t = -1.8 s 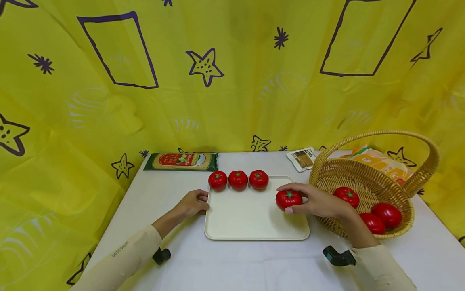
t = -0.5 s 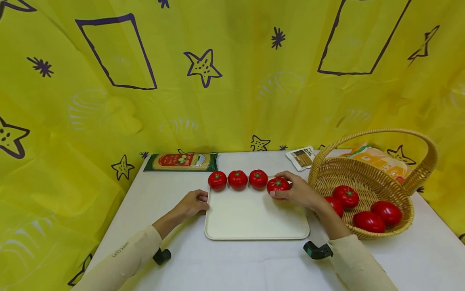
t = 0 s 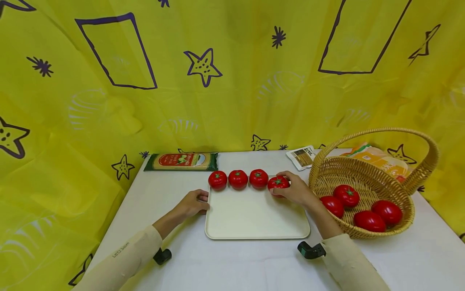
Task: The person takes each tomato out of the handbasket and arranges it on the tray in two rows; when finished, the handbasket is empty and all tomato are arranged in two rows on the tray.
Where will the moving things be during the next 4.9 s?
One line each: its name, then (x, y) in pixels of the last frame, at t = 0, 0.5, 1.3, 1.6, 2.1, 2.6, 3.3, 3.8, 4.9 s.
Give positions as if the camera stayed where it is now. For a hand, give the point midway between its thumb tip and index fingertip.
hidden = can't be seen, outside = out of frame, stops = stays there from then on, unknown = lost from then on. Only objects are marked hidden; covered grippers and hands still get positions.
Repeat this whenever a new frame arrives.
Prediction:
right hand: (278, 183) (280, 182) (283, 176) (283, 175) (282, 173) (283, 174) (285, 183) (281, 194) (322, 198)

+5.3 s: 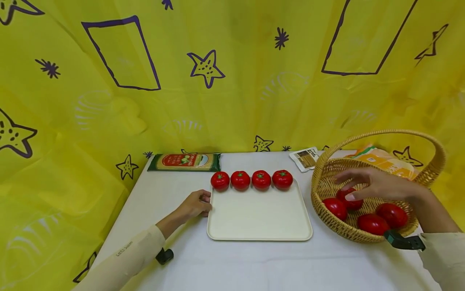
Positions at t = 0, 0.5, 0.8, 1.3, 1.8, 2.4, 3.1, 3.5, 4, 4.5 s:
red tomato: (349, 199) (349, 199) (351, 200) (350, 200) (345, 193) (340, 190) (337, 190) (338, 191) (338, 189) (342, 185)

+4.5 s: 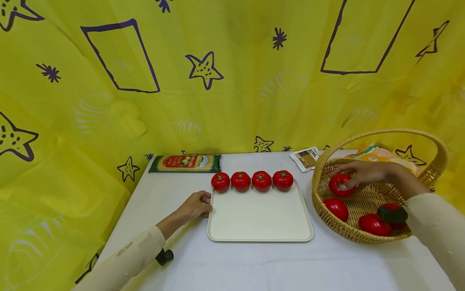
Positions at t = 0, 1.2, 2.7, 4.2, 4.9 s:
red tomato: (342, 185) (352, 189) (339, 203) (313, 206) (297, 207)
right hand: (340, 182) (351, 186) (341, 205) (312, 208) (295, 208)

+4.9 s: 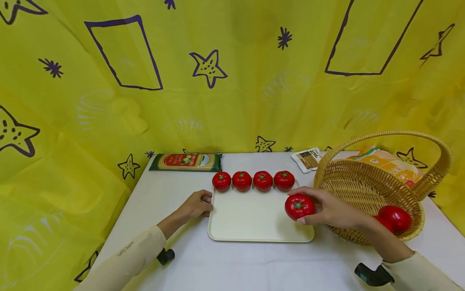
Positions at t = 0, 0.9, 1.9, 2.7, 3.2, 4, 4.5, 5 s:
red tomato: (299, 207) (286, 216) (269, 213) (258, 206) (251, 205) (241, 203) (235, 204) (230, 203)
right hand: (297, 208) (283, 217) (268, 215) (257, 208) (250, 205) (239, 203) (234, 204) (229, 204)

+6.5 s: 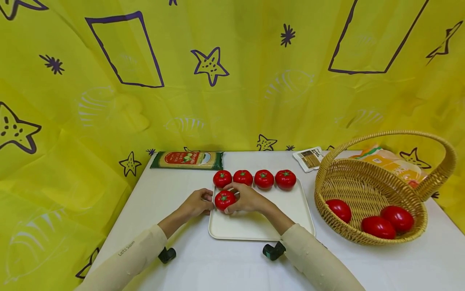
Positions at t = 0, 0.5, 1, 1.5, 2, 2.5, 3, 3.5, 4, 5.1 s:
red tomato: (339, 210) (339, 210) (339, 210) (339, 210) (339, 210) (339, 210) (339, 210) (339, 210) (337, 207) (333, 196)
right hand: (227, 201) (228, 202) (229, 201) (236, 198) (256, 202) (288, 203) (323, 202) (335, 197) (334, 193) (335, 180)

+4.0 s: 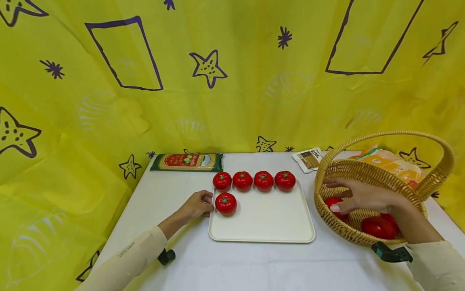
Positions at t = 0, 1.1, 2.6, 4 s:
red tomato: (336, 208) (332, 197) (332, 186) (334, 185)
right hand: (333, 194) (334, 180) (336, 174) (336, 181)

